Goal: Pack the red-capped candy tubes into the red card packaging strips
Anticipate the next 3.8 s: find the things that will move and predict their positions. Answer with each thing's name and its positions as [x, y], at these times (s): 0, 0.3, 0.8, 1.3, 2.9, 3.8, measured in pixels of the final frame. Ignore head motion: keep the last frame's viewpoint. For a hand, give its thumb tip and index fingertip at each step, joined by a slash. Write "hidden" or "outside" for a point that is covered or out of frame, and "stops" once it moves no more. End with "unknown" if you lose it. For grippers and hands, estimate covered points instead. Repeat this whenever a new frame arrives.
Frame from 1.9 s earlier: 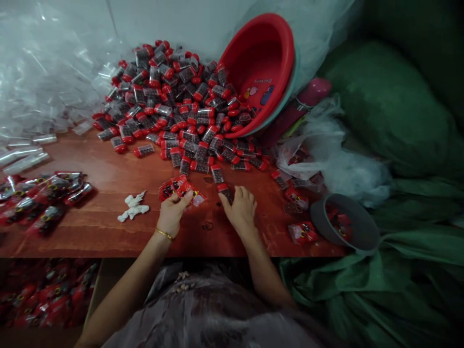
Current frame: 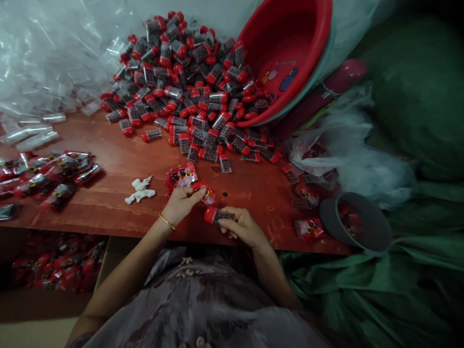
red-capped candy tube: [220, 216] [221, 217] [220, 212] [218, 202] hidden hidden
bunch of red-capped candy tubes: [256, 147] [256, 147] [256, 147] [256, 147] [250, 148] [248, 176]
right hand: [218, 221]/[215, 220] [220, 223]/[218, 222] [217, 218]/[216, 217] [216, 206]/[213, 207] [248, 131]/[257, 131] [273, 168]/[276, 164]

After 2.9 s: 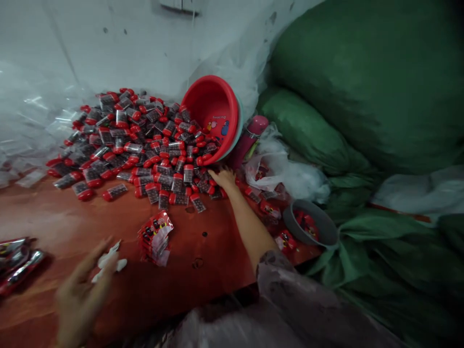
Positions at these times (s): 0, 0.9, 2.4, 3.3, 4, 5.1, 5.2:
bunch of red-capped candy tubes: [215, 184] [220, 211] [211, 219] stops
red printed packaging sleeve: hidden hidden [164, 244] [170, 252] [177, 262] [172, 247] [173, 254]
red-capped candy tube: hidden hidden [206, 234] [207, 231] [197, 270] [191, 253] [190, 252]
right hand: [210, 170]/[217, 167] [238, 198]/[240, 193] [173, 245]/[172, 254] [205, 234]/[208, 230] [195, 270]/[199, 268] [191, 251]/[193, 251] [189, 250]/[191, 250]

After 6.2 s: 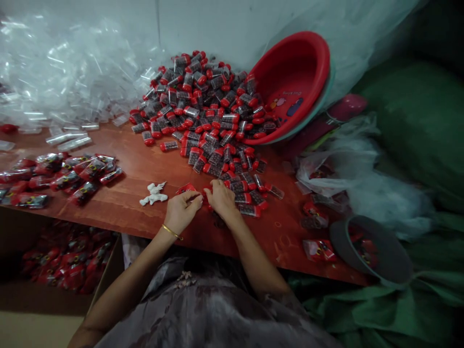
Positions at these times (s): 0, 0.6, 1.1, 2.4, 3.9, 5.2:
red printed packaging sleeve: [207, 198] [206, 201] [223, 208] [197, 199] [201, 207] [208, 196]
red-capped candy tube: [218, 218] hidden hidden [219, 214] [221, 227] [221, 208]
left hand: [201, 198]/[203, 195] [199, 188]/[201, 184] [219, 201]/[217, 202] [198, 193]/[196, 196] [205, 202]/[204, 202] [213, 207]/[213, 205]
right hand: [207, 189]/[210, 186] [215, 192]/[211, 191] [229, 191]/[218, 191] [216, 219]/[222, 211] [222, 225]/[219, 226] [220, 212]/[217, 211]

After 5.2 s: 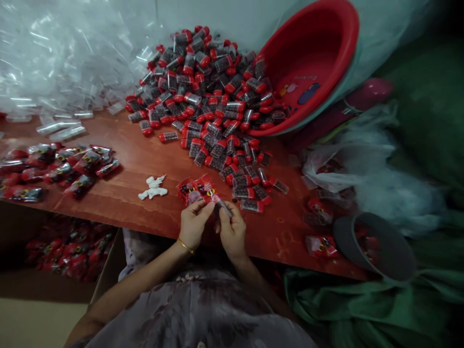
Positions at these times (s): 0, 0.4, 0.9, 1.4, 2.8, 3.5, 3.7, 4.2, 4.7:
red printed packaging sleeve: [209, 191] [203, 193] [196, 192] [139, 171] hidden hidden hidden hidden hidden
red-capped candy tube: [223, 205] [215, 204] [203, 198] [145, 173] hidden hidden hidden hidden hidden
red printed packaging sleeve: hidden hidden hidden [191, 193] [191, 192] [199, 184] [197, 184] [196, 186] [200, 194]
red-capped candy tube: [252, 205] [252, 205] [252, 205] [252, 205] [233, 210] hidden hidden hidden hidden
left hand: [215, 203]/[214, 201] [215, 197]/[216, 198] [212, 197]/[219, 196] [146, 166]/[156, 172] [189, 192]/[193, 186] [195, 183]/[194, 177] [194, 180]/[194, 188] [197, 179]/[195, 186] [202, 192]/[196, 195]
right hand: [222, 208]/[218, 206] [214, 208]/[211, 206] [208, 209]/[207, 210] [219, 198]/[220, 198] [231, 210]/[232, 202] [209, 184]/[207, 195] [208, 184]/[209, 198] [211, 182]/[211, 174] [223, 205]/[227, 199]

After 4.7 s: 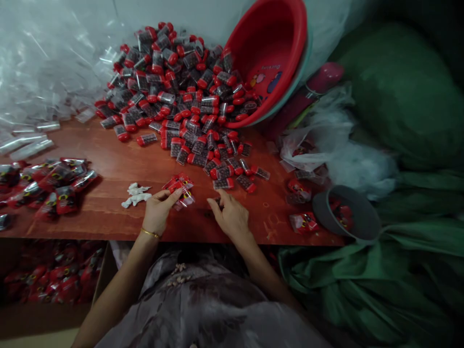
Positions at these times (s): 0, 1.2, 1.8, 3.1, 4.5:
red printed packaging sleeve: [183, 193] [194, 195] [194, 197] [192, 190] [177, 188]
red-capped candy tube: hidden [231, 202] [217, 216] [203, 205] [186, 198]
left hand: [184, 191]/[180, 195] [193, 187]/[193, 196] [193, 189]/[192, 197] [194, 195]/[191, 195] [191, 190]/[198, 190]
right hand: [209, 200]/[213, 193] [237, 207]/[230, 195] [225, 211]/[217, 214] [209, 203]/[202, 205] [199, 199]/[192, 202]

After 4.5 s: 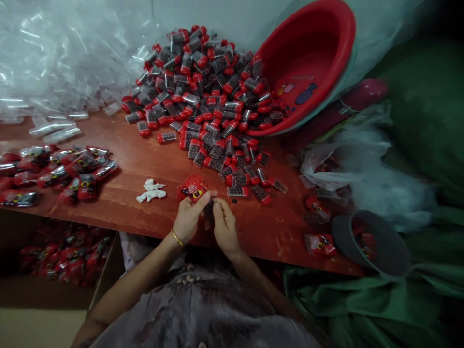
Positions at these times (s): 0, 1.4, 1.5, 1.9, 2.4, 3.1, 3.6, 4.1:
red printed packaging sleeve: [197, 190] [101, 159] [88, 162] stops
red-capped candy tube: [205, 202] [106, 164] [88, 162] stops
red-capped candy tube: [238, 191] [235, 191] [239, 198] [237, 209] [237, 209] [241, 205] [243, 203] [239, 204]
red printed packaging sleeve: hidden [193, 193] [193, 193] [193, 193] [197, 190] [214, 185] [211, 195] [215, 197]
left hand: [211, 194]/[216, 195] [106, 164]/[128, 166] [87, 161]/[116, 161] [192, 183]/[185, 175] [201, 179]/[199, 171] [219, 189]/[215, 178] [216, 196]/[212, 195] [215, 193]/[207, 198]
right hand: [216, 204]/[207, 206] [228, 193]/[233, 188] [233, 198]/[240, 191] [232, 210]/[235, 203] [236, 209]/[235, 202] [224, 191]/[219, 197] [221, 202]/[217, 211] [234, 204]/[246, 208]

